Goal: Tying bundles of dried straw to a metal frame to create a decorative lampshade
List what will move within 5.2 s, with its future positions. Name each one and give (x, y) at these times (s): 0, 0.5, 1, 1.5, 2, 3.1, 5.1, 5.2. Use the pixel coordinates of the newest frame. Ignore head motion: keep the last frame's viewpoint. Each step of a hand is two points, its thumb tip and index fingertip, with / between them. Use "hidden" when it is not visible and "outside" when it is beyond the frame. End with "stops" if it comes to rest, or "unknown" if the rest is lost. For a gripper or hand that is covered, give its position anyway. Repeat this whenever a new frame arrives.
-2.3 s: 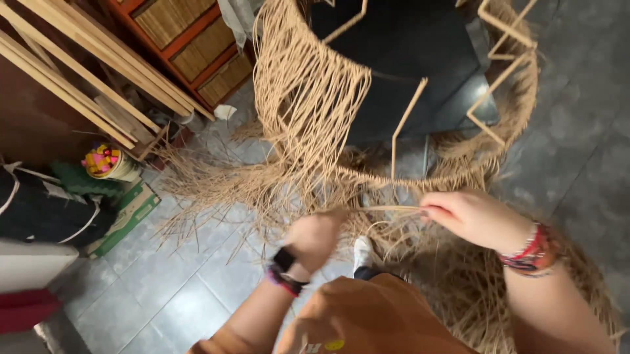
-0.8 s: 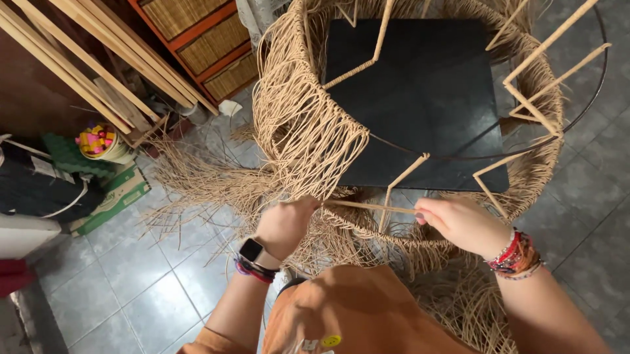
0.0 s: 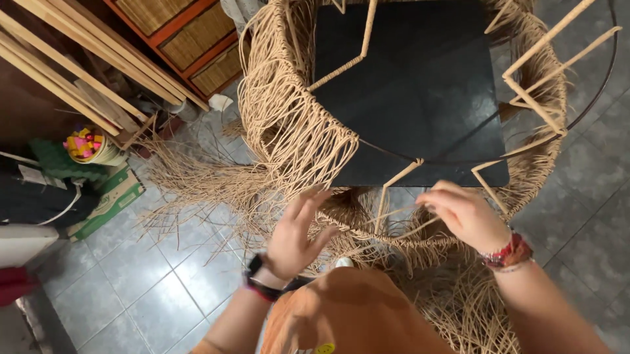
tan straw strand: (394, 212) (365, 140) (389, 164) (389, 165) (379, 167) (372, 174) (370, 171) (366, 164)
left hand: (335, 232)/(335, 204) (379, 166)/(377, 142) (382, 205)/(384, 202) (386, 178)/(383, 170) (376, 210)/(374, 218) (374, 244)/(373, 254) (345, 238)/(342, 236) (365, 222)/(366, 218)
right hand: (429, 199)/(417, 198) (389, 142)/(388, 140) (391, 199)/(385, 188) (400, 185)/(395, 183) (386, 181)/(387, 181) (375, 182)/(377, 173) stops

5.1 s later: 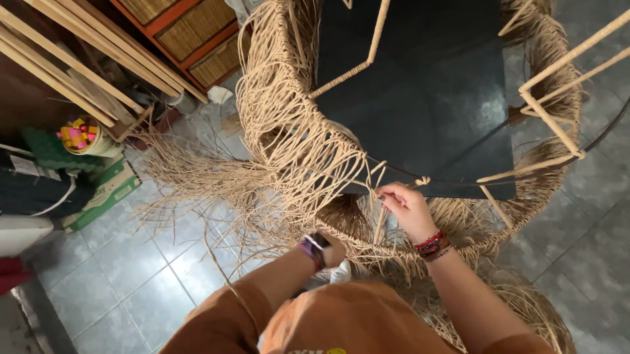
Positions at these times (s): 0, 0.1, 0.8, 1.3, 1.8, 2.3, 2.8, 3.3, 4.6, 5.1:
tan straw strand: (371, 185) (367, 178) (367, 180) (361, 176) (359, 98) (353, 88) (365, 183) (348, 189) hidden hidden
left hand: (342, 251)/(340, 249) (364, 238)/(366, 233) (357, 228)/(362, 228) (344, 168)/(356, 182) (360, 111)/(356, 127) (356, 94)/(359, 103) (349, 194)/(347, 215) (345, 229)/(341, 239) outside outside
right hand: (383, 198)/(379, 195) (381, 198)/(378, 194) (377, 200)/(375, 198) (374, 204)/(370, 207) (383, 203)/(369, 208) (376, 217)/(365, 224) (353, 234)/(352, 244) (370, 164)/(372, 159) outside outside

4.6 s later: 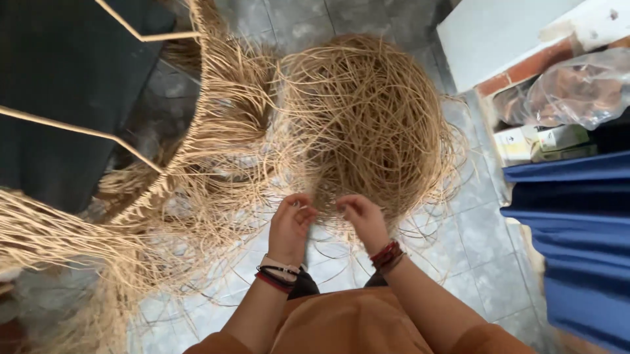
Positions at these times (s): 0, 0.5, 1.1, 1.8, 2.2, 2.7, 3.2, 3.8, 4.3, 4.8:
tan straw strand: hidden hidden hidden hidden (437, 227) (437, 225) (502, 178) (535, 185) (483, 203) (449, 252)
left hand: (299, 206)/(304, 197) (376, 222)/(382, 219) (387, 227)/(399, 223) (470, 219)/(480, 229) (403, 197)/(407, 185) (492, 265)/(480, 247) (505, 261)/(509, 266) (483, 242)/(497, 239) (451, 249)/(456, 227) (477, 256)/(479, 263)
right hand: (345, 209)/(338, 200) (370, 167)/(364, 155) (377, 159)/(370, 151) (489, 216)/(466, 207) (465, 250)/(454, 250) (457, 216)/(443, 233) (496, 218)/(464, 239) (521, 239)/(482, 259) (491, 233)/(503, 252) (446, 253)/(443, 261)

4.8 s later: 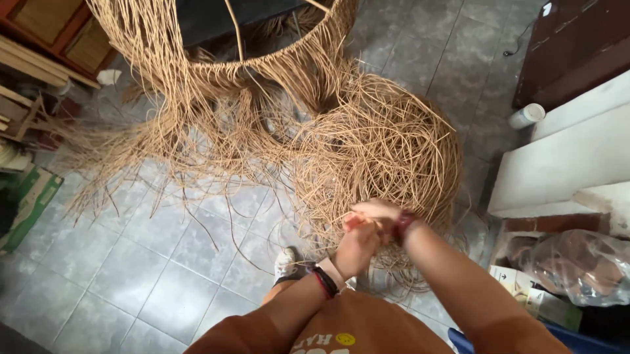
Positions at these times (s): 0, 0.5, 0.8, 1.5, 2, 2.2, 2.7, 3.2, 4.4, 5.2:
tan straw strand: (362, 214) (355, 219) (358, 241) (347, 213) (314, 147) (289, 125) (231, 121) (204, 111) (223, 137) (200, 124)
left hand: (379, 235)/(377, 242) (328, 207)/(338, 207) (338, 186)/(348, 193) (333, 164)/(347, 157) (319, 190)/(320, 190) (262, 141)/(275, 130) (250, 159)/(259, 171) (172, 102)/(191, 97) (203, 138)/(213, 128) (155, 152)/(148, 142)
right hand: (359, 210)/(353, 216) (364, 227)/(360, 233) (372, 216)/(360, 223) (359, 226)/(360, 238) (292, 155)/(290, 170) (290, 153)/(291, 176) (227, 91)/(214, 91) (217, 127)/(214, 138) (236, 139)/(234, 139) (257, 124)/(256, 123)

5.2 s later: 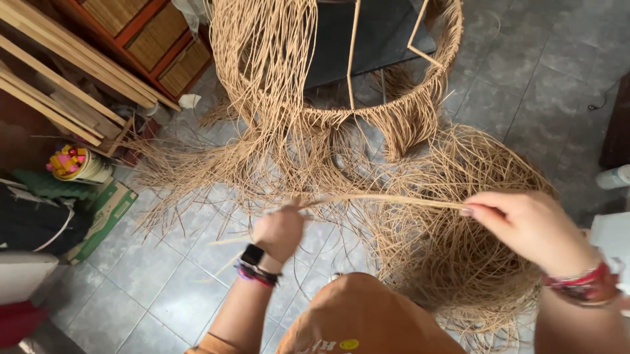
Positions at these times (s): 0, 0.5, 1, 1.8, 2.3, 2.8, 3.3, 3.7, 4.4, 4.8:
tan straw strand: (379, 198) (356, 180) (339, 171) (336, 61) (340, 47) (351, 50) (323, 5) (331, 39) (349, 21) (342, 14)
left hand: (316, 217)/(305, 204) (305, 219)/(294, 210) (301, 192)/(286, 182) (312, 91)/(309, 95) (316, 56)/(317, 57) (320, 46)/(320, 34) (339, 45)/(336, 26) (338, 45)/(335, 45) (348, 27)/(342, 23) (344, 31)/(342, 21)
right hand: (467, 214)/(456, 208) (432, 202)/(425, 198) (390, 165)/(383, 159) (360, 40)/(356, 43) (369, 38)/(358, 40) (375, 41)/(364, 43) outside (338, 4)/outside (354, 29)/(353, 23) (351, 29)/(349, 32)

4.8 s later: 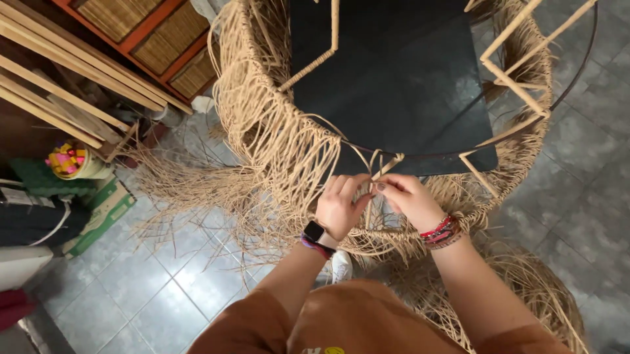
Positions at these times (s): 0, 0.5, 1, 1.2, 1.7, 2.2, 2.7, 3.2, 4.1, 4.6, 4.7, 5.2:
tan straw strand: (372, 165) (361, 169) (358, 170) (360, 174) (358, 175) (357, 169) (354, 172) (348, 168) (352, 170) (355, 154) (357, 153) (355, 147)
left hand: (369, 193)/(369, 182) (356, 218)/(355, 224) (370, 229)/(377, 233) (371, 245)/(371, 253) (364, 237)/(368, 241) (362, 223)/(370, 227) (355, 252)/(352, 253) (352, 239)/(347, 254) (346, 219)/(339, 208) (349, 139)/(353, 139) (352, 132)/(357, 134) (346, 97)/(347, 103)
right hand: (379, 186)/(376, 189) (368, 184)/(366, 185) (363, 184)/(360, 181) (363, 184)/(358, 178) (361, 182)/(357, 176) (355, 184)/(351, 177) (355, 182)/(351, 176) (353, 182)/(349, 176) (353, 183)/(348, 179) (366, 176)/(358, 172) (368, 181)/(359, 177) (370, 205)/(360, 204)

